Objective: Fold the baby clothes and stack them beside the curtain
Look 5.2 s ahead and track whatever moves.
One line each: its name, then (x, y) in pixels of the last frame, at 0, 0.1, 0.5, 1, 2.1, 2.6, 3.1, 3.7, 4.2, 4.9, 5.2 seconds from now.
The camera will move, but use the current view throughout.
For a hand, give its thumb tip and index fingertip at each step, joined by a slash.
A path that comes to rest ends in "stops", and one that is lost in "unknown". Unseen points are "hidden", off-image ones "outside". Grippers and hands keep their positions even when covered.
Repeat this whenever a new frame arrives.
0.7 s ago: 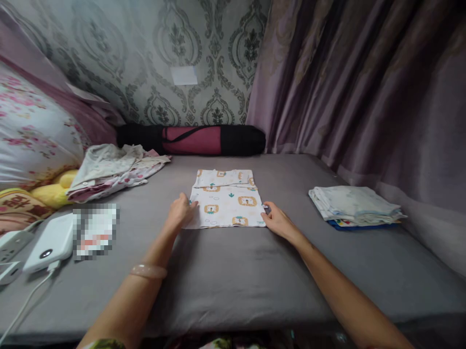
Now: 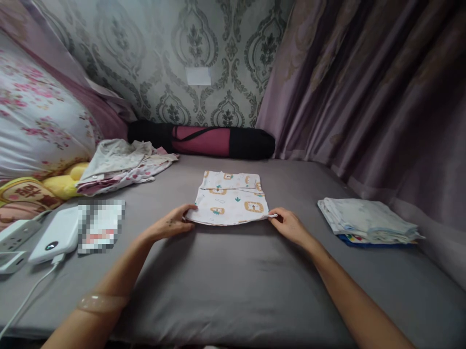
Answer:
white lion-print baby garment: (231, 199) (231, 194) (234, 189) stops
left hand: (196, 225)/(200, 210) (195, 213)/(199, 206) (203, 180)/(204, 185) (206, 173)/(206, 175) (230, 180)/(230, 175) (226, 182)/(223, 175) (215, 179)/(209, 174) (218, 175)/(213, 169) (218, 179)/(213, 174) (226, 179)/(222, 173) (232, 184)/(229, 177)
right hand: (271, 217)/(267, 217) (270, 209)/(268, 210) (264, 185)/(262, 186) (261, 174)/(261, 175) (237, 179)/(236, 175) (234, 183)/(236, 176) (245, 182)/(250, 176) (249, 178)/(255, 172) (248, 181)/(253, 176) (242, 181)/(245, 174) (239, 183)/(241, 177)

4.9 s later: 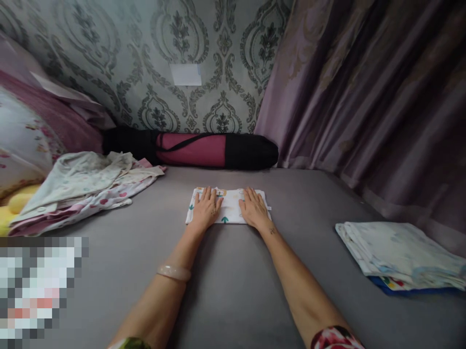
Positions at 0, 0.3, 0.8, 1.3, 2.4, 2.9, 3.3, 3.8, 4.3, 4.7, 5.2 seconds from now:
left hand: (221, 199)/(217, 190) (229, 205)/(224, 194) (232, 205)/(231, 197) (213, 193)/(217, 185) (212, 196)/(217, 189) (228, 204)/(226, 194) (211, 197)/(205, 191) (204, 196)/(199, 189) (199, 194)/(201, 192) (197, 193)/(204, 189) (200, 196)/(202, 192)
right hand: (241, 200)/(244, 190) (237, 203)/(240, 193) (235, 203)/(235, 193) (222, 198)/(224, 188) (230, 200)/(233, 190) (236, 201)/(238, 191) (248, 198)/(254, 191) (253, 197)/(259, 191) (259, 194)/(257, 191) stops

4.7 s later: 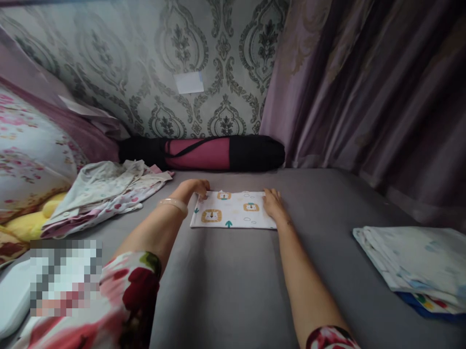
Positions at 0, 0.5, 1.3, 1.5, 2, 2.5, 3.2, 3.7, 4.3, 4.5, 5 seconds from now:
white lion-print baby garment: (234, 209) (234, 209) (234, 205) (233, 192) (232, 240) (232, 246) (233, 239) stops
left hand: (202, 198)/(209, 193) (205, 200)/(207, 196) (196, 192)/(200, 185) (192, 181)/(196, 175) (180, 255)/(194, 248) (176, 261)/(192, 258) (233, 238)/(232, 223) (220, 231)/(213, 220) (210, 231)/(204, 218) (224, 240)/(219, 224) (217, 243)/(214, 229)
right hand: (265, 196)/(263, 190) (266, 198)/(261, 192) (274, 192)/(270, 186) (281, 185)/(277, 178) (285, 255)/(274, 250) (292, 267)/(275, 266) (237, 240)/(236, 223) (252, 232)/(255, 219) (261, 231)/(265, 219) (256, 228)/(262, 214) (252, 230)/(258, 218)

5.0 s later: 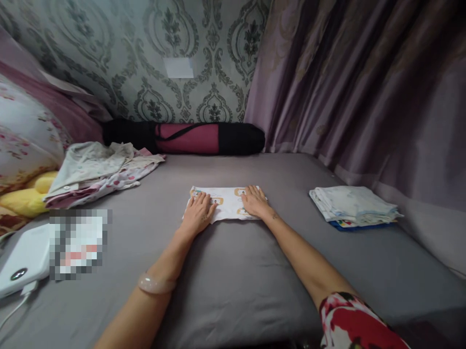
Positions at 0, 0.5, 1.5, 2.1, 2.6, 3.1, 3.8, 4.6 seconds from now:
left hand: (215, 205)/(211, 196) (209, 205)/(205, 196) (185, 197)/(190, 189) (181, 199)/(186, 190) (181, 198)/(186, 190) (177, 194)/(182, 190) (216, 208)/(219, 202) (207, 201)/(202, 193)
right hand: (241, 194)/(245, 187) (231, 199)/(235, 190) (208, 200)/(213, 190) (198, 198)/(203, 190) (189, 199)/(194, 190) (184, 203)/(186, 190) (218, 204)/(220, 194) (247, 196)/(250, 188)

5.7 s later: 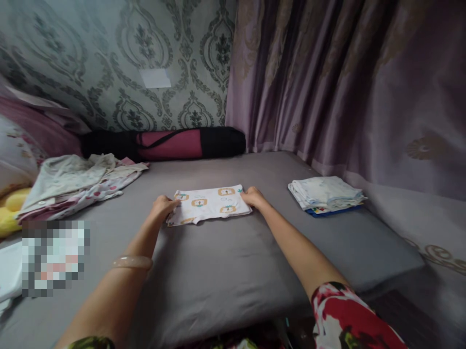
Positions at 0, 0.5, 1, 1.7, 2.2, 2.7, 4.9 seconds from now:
white lion-print baby garment: (210, 205) (215, 203) (297, 189) (355, 174) (375, 169) (338, 181) (304, 176)
left hand: (181, 201)/(176, 206) (183, 201)/(178, 202) (234, 178)/(230, 179) (316, 172)/(307, 173) (307, 184)/(299, 185) (308, 192)/(297, 182) (183, 197)/(182, 192)
right hand: (240, 195)/(242, 199) (238, 203)/(236, 199) (277, 188)/(274, 186) (360, 172)/(358, 170) unknown

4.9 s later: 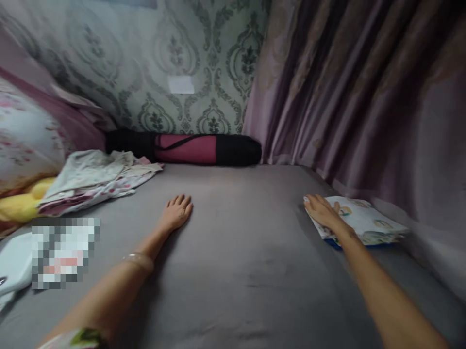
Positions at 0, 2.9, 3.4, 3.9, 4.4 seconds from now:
pale cream baby garment: hidden (118, 162) (174, 176) (203, 190) (241, 189)
left hand: (191, 204)/(190, 198) (109, 150)/(116, 144) (170, 153)/(178, 152) (198, 169)/(208, 157) (211, 175)/(213, 171)

